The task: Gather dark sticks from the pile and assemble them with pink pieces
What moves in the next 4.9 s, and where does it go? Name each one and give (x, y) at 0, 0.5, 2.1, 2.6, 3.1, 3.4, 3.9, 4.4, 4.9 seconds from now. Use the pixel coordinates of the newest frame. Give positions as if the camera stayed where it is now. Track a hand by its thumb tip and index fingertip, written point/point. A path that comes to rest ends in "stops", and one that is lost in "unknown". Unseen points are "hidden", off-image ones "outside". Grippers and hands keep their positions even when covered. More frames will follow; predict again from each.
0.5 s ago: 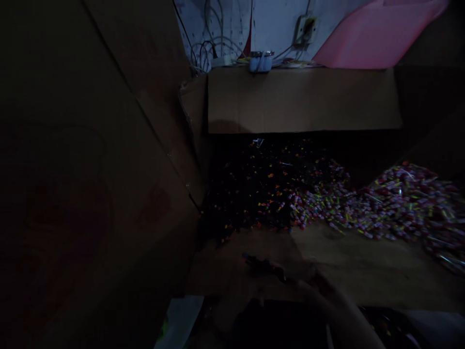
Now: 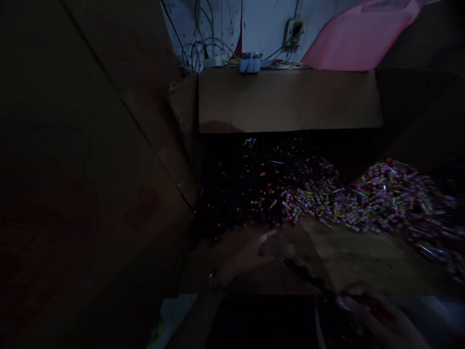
handful of pink pieces: (369, 305) hidden (315, 283) (325, 286) (329, 279) (332, 275) (321, 252) (321, 260) (333, 290)
bunch of dark sticks: hidden (270, 221) (268, 260) (292, 278) hidden hidden hidden hidden hidden
bunch of dark sticks: hidden hidden hidden hidden hidden (271, 223) (280, 253) (286, 253) (292, 274)
left hand: (274, 254)/(277, 233) (263, 229)/(267, 221) (281, 265)/(285, 251) (310, 292)/(317, 278) (283, 221)/(279, 203) (259, 229)/(270, 213) (286, 246)/(290, 237) (293, 253)/(300, 241) (305, 279)/(318, 277)
right hand: (344, 303)/(346, 306) (358, 283)/(348, 268) (297, 277)/(294, 269) (313, 285)/(313, 281) (386, 316)/(392, 304) (325, 276)/(318, 269) (308, 251)/(304, 248) (312, 260)/(308, 256) (314, 285)/(312, 284)

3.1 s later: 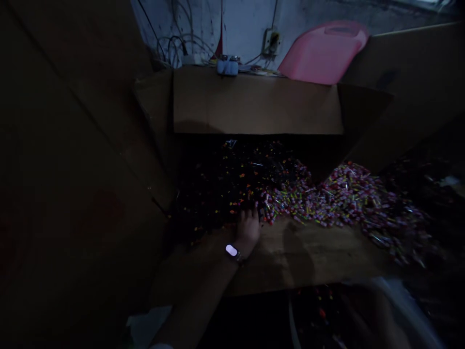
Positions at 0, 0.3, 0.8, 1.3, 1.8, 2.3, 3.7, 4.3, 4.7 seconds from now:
handful of pink pieces: (299, 274) (301, 271) (291, 249) (291, 258) (300, 284) hidden (270, 270) (281, 277) (286, 274)
bunch of dark sticks: hidden (248, 225) (255, 254) (260, 253) (265, 274) hidden hidden hidden hidden
bunch of dark sticks: hidden hidden hidden (246, 225) (246, 225) hidden (249, 234) (256, 243) (324, 270)
left hand: (260, 222)/(257, 205) (237, 231)/(248, 214) (260, 246)/(264, 238) (266, 253)/(273, 241) (276, 278)/(288, 274) (261, 228)/(260, 218) (253, 236)/(246, 218) (253, 235)/(248, 220) (259, 230)/(259, 217)
right hand: (345, 302)/(350, 290) (295, 272)/(289, 266) (279, 250)/(276, 247) (283, 258)/(280, 255) (285, 282)/(283, 282) (360, 312)/(348, 299) (265, 274)/(267, 272) (282, 285)/(279, 282) (345, 321)/(334, 307)

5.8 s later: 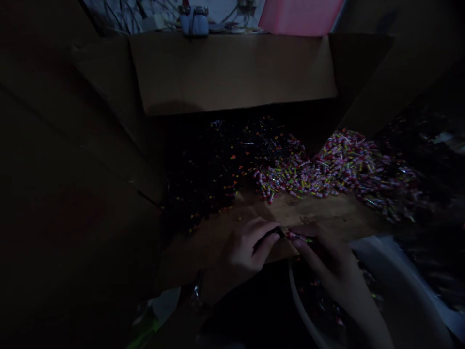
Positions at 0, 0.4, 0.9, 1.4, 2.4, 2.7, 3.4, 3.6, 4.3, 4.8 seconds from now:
bunch of dark sticks: (267, 237) (266, 236) (267, 241) (273, 248) hidden hidden hidden hidden hidden hidden
left hand: (276, 239)/(284, 226) (277, 236)/(283, 226) (273, 241)/(283, 230) (269, 245)/(278, 234) (224, 191)/(234, 180) (224, 191)/(234, 180) (226, 191)/(234, 180) (227, 191)/(235, 180) (290, 250)/(288, 237) (260, 202)/(257, 189)
right hand: (296, 244)/(290, 235) (297, 248)/(288, 243) (293, 253)/(281, 246) (304, 254)/(294, 249) (277, 204)/(266, 199) unknown

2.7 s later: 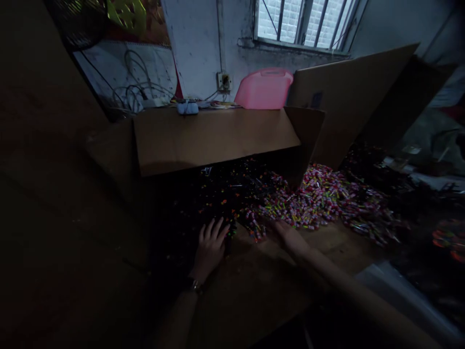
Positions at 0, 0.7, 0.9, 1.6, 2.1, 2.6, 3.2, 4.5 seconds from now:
handful of pink pieces: hidden (273, 224) (276, 232) (269, 223) (280, 224) (261, 223) (266, 234) (284, 263)
left hand: (221, 239)/(231, 225) (224, 239)/(231, 225) (224, 239)/(231, 225) (302, 302)/(296, 284) (260, 245)/(255, 231) (259, 254)/(266, 240) (245, 224)/(251, 219) (246, 246)/(236, 240)

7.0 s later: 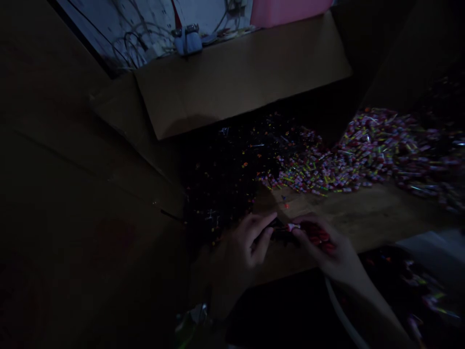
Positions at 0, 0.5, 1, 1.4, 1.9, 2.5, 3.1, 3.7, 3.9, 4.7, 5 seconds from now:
handful of pink pieces: (315, 237) (314, 248) (316, 252) (316, 250) (322, 255) (321, 238) (315, 226) (321, 238) (324, 243) (309, 231) (322, 231)
bunch of dark sticks: (267, 230) (267, 235) (272, 239) (273, 241) (276, 241) (284, 236) stops
bunch of dark sticks: hidden hidden hidden hidden hidden hidden (276, 220) (281, 231) (282, 236) (287, 237) (287, 237)
left hand: (270, 232)/(278, 215) (271, 235)/(279, 221) (275, 237)/(282, 226) (278, 242)/(287, 233) (279, 241)/(286, 231) (252, 205)/(241, 195) (283, 219)/(284, 205) (285, 229)/(294, 218) (286, 234)/(298, 222) (243, 206)/(239, 196) (231, 204)/(230, 201)
right hand: (296, 233)/(293, 225) (301, 247)/(291, 235) (304, 249)/(292, 240) (307, 247)/(294, 241) (306, 248)/(294, 244) (312, 239)/(306, 233) (299, 227)/(296, 222) (306, 238)/(298, 231) (306, 242)/(297, 234) (308, 234)/(301, 221) (321, 232)/(315, 222)

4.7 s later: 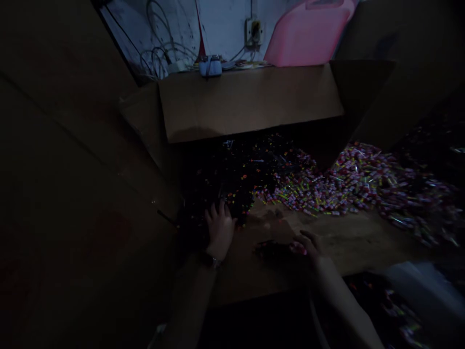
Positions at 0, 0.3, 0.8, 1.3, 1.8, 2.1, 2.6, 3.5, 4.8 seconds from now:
handful of pink pieces: (299, 248) (311, 249) (282, 246) (282, 255) (296, 248) (295, 254) (291, 260) (289, 286) (300, 259)
bunch of dark sticks: hidden hidden (233, 226) (246, 238) (265, 248) (265, 252) (269, 251) (268, 265) (278, 251)
left hand: (238, 216)/(235, 206) (227, 213)/(226, 210) (233, 215)/(229, 216) (254, 240)/(248, 225) (275, 252)/(274, 230) (279, 260)/(269, 233) (286, 273)/(268, 227) (286, 308)/(285, 233) (238, 231)/(237, 223)
right hand: (298, 252)/(292, 238) (309, 251)/(305, 240) (277, 248)/(272, 237) (274, 256)/(271, 249) (287, 252)/(285, 243) (289, 257)/(283, 250) (295, 262)/(281, 256) (295, 285)/(276, 272) (301, 261)/(290, 249)

